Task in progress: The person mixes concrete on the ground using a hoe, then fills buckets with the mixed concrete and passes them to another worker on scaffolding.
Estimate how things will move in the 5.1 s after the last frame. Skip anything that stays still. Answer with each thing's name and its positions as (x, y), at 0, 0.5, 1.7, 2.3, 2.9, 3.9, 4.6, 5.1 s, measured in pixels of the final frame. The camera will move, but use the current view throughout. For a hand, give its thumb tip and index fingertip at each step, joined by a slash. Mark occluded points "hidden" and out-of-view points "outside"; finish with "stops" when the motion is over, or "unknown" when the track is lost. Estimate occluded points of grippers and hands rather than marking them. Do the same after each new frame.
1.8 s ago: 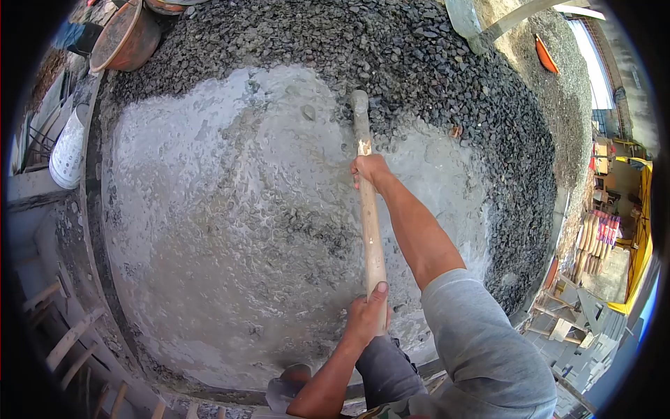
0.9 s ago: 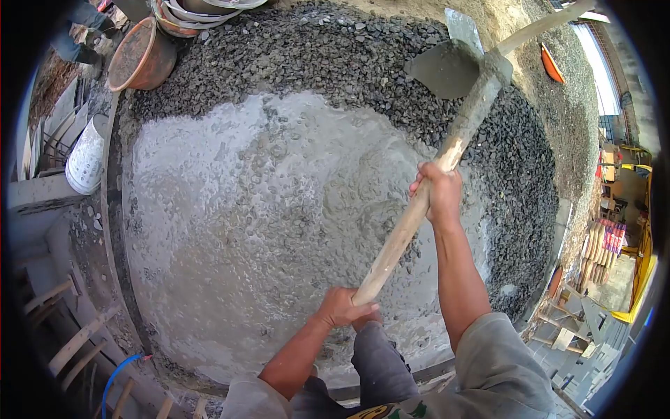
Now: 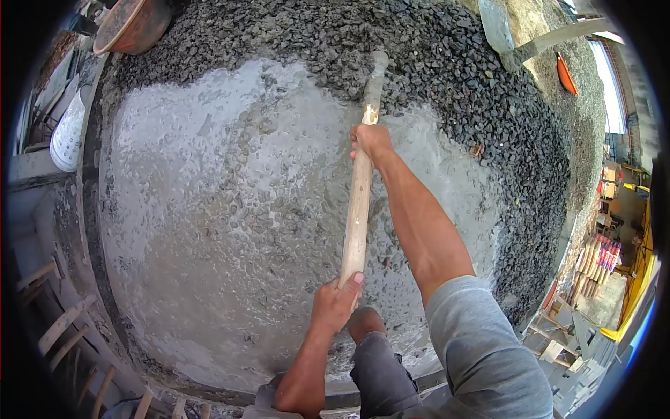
wooden-handled hoe: (363, 168) (354, 194) (361, 72) (302, 136) (302, 135) (291, 229) (403, 263) (258, 169)
left hand: (358, 275)/(356, 292) (351, 308)/(351, 320) (333, 268)/(319, 265) (321, 238)/(322, 253) (322, 238)/(329, 258) (308, 349)/(317, 354) outside/(347, 410) (268, 274)/(284, 295)
right hand: (354, 136)/(355, 138) (346, 154)/(346, 155) (342, 35)/(344, 41) (292, 105)/(296, 105) (296, 107)/(302, 108) (282, 182)/(288, 178) (366, 300)/(371, 301) (255, 132)/(262, 132)

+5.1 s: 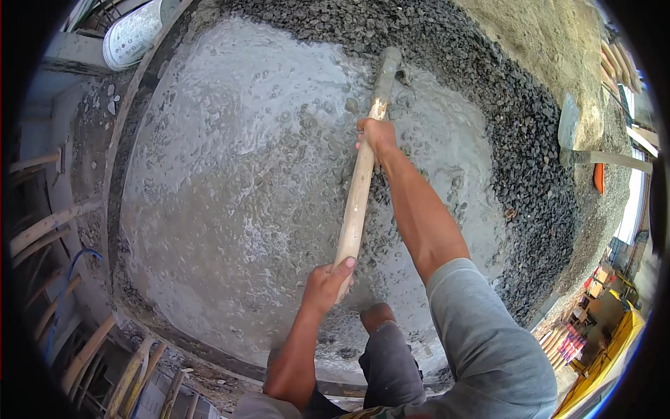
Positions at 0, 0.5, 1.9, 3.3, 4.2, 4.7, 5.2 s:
wooden-handled hoe: (365, 162) (359, 175) (341, 206) (323, 154) (308, 332) (370, 274) (289, 359)
left hand: (350, 259)/(349, 280) (346, 268)/(347, 278) (328, 305)/(338, 319) (320, 295)/(313, 294) outside (333, 389)/(324, 381) outside
right hand: (364, 125)/(368, 127) (355, 132)/(360, 134) (344, 156)/(349, 156) (316, 100)/(322, 101) (295, 335)/(298, 334) (370, 243)/(370, 244) (280, 346)/(281, 344)

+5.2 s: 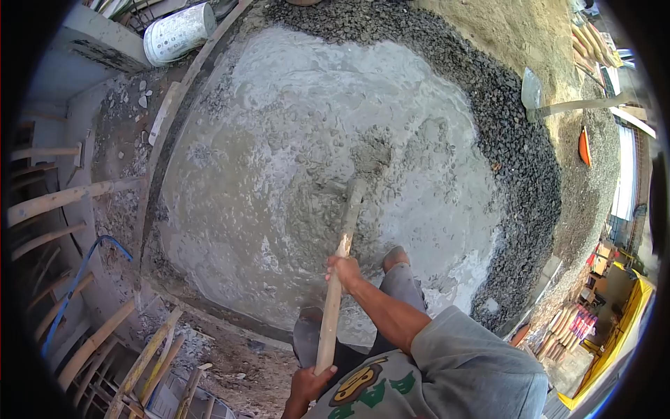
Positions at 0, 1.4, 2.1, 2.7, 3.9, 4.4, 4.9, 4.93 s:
wooden-handled hoe: (339, 267) (474, 183) (389, 199) (342, 209) (346, 240) (290, 108) (275, 139) (276, 140)
left hand: (334, 369)/(326, 375) (410, 288)/(397, 284) (379, 280)/(373, 296) (346, 348)/(339, 345) (363, 348)/(363, 352) (304, 180)/(312, 194) (290, 195)/(309, 204) (291, 196)/(311, 205)
right hand: (330, 259)/(330, 261) (465, 179)/(463, 181) (379, 185)/(380, 188) (328, 214)/(331, 214) (336, 242)/(338, 242) (281, 90)/(284, 91) (262, 119)/(271, 118) (262, 122)/(271, 120)

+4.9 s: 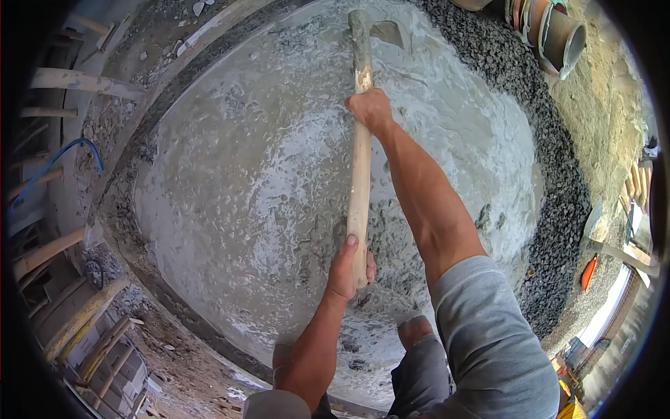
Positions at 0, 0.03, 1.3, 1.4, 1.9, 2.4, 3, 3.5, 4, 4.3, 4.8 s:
wooden-handled hoe: (362, 141) (362, 143) (367, 298) (367, 319) (420, 361) (504, 192) (294, 99) (273, 111) (277, 131) (273, 149) (277, 142)
left hand: (349, 237)/(369, 262) (350, 240)/(371, 264) (354, 398)/(362, 407) (353, 414)/outside outside (388, 360)/(372, 341) (289, 208)/(287, 227) (266, 230)/(274, 247) (275, 224)/(284, 245) (269, 248)/(277, 266) (276, 237)/(282, 255)
right hand: (352, 101)/(361, 106) (351, 104)/(361, 108) (354, 259)/(356, 262) (355, 284)/(356, 286) (408, 347)/(405, 346) (498, 176)/(493, 180) (290, 71)/(295, 73) (275, 80)/(282, 82) (277, 100)/(283, 102) (275, 112)/(281, 115) (277, 117)/(281, 120)

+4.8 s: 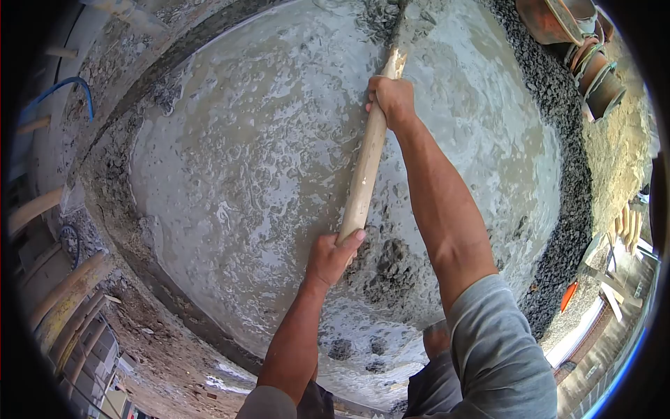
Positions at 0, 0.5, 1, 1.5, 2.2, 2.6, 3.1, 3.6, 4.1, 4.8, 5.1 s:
wooden-handled hoe: (378, 115) (419, 186) (443, 263) (421, 295) (359, 109) (300, 194) (381, 270) (223, 156) (268, 234) (201, 193) (218, 225)
left hand: (360, 233)/(353, 253) (398, 326)/(391, 337) (392, 393)/(378, 380) outside (322, 281)/(317, 282) (322, 331)/(343, 339) (391, 399)/(379, 393) (221, 286)/(229, 287) (310, 361)/(316, 365) (216, 313)/(217, 312) (257, 350)/(276, 359)
right hand: (373, 85)/(374, 91) (403, 144)/(406, 143) (430, 269)/(432, 264) (405, 287)/(404, 286) (355, 53)/(359, 59) (286, 147)/(299, 135) (358, 288)/(365, 275) (230, 109)/(237, 113) (257, 190)/(260, 193) (195, 161)/(201, 163) (211, 177)/(222, 179)

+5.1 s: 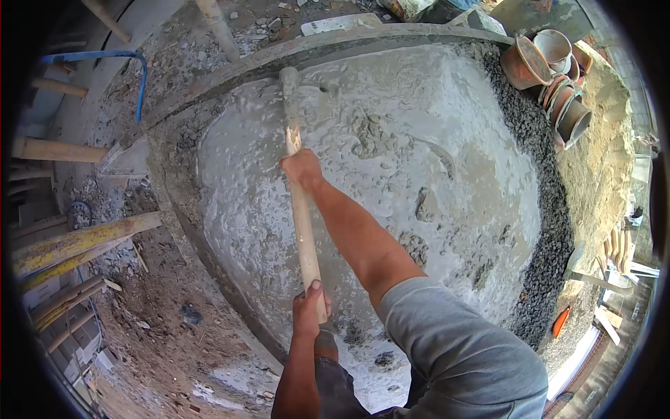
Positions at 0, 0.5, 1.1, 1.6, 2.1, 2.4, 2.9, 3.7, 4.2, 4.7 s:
wooden-handled hoe: (298, 186) (412, 221) (470, 262) (538, 269) (561, 333) (563, 334) (534, 308) (538, 322) (517, 292) (513, 303)
left hand: (316, 281)/(325, 298) (436, 356)/(422, 364) (465, 363)/(448, 380) (510, 363)/(491, 369) (538, 350)/(529, 343) (543, 337)/(533, 331) (522, 330)/(515, 329) (519, 341)/(510, 330) (509, 301)/(495, 297) (497, 325)/(483, 317)
right hand: (288, 159)/(294, 164) (406, 231)/(406, 226) (457, 245)/(452, 248) (539, 267)/(536, 269) (563, 327)/(560, 329) (565, 330)/(562, 330) (532, 303)/(529, 304) (549, 317)/(547, 317) (516, 285)/(512, 285) (513, 296)/(508, 297)

